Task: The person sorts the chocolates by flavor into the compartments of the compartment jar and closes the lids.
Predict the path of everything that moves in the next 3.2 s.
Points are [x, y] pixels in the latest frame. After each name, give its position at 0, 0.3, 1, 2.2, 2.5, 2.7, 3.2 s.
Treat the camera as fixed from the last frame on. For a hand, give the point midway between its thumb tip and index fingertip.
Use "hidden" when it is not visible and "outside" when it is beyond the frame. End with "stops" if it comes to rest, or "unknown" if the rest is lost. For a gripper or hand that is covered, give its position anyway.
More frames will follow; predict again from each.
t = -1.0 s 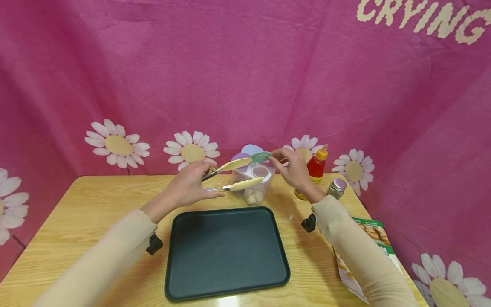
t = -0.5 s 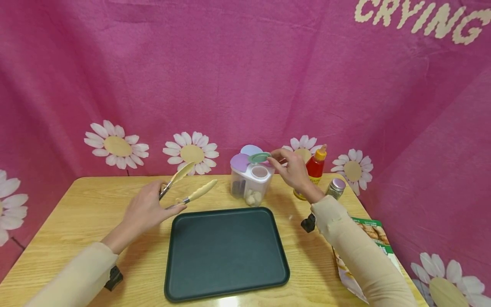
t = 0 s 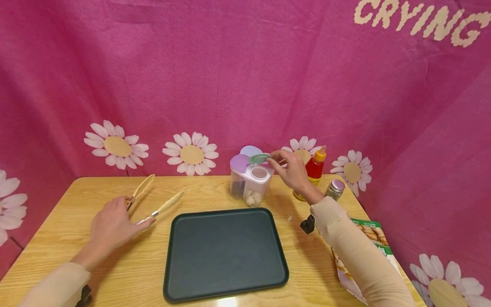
metal tongs with yellow tips: [139, 213] [131, 223] stops
left hand: [151, 208] [141, 218] [145, 210] [251, 158] [256, 158] [257, 160] [256, 170]
right hand: [271, 159] [271, 159] [271, 159] [271, 159] [271, 159] [271, 160] [269, 170]

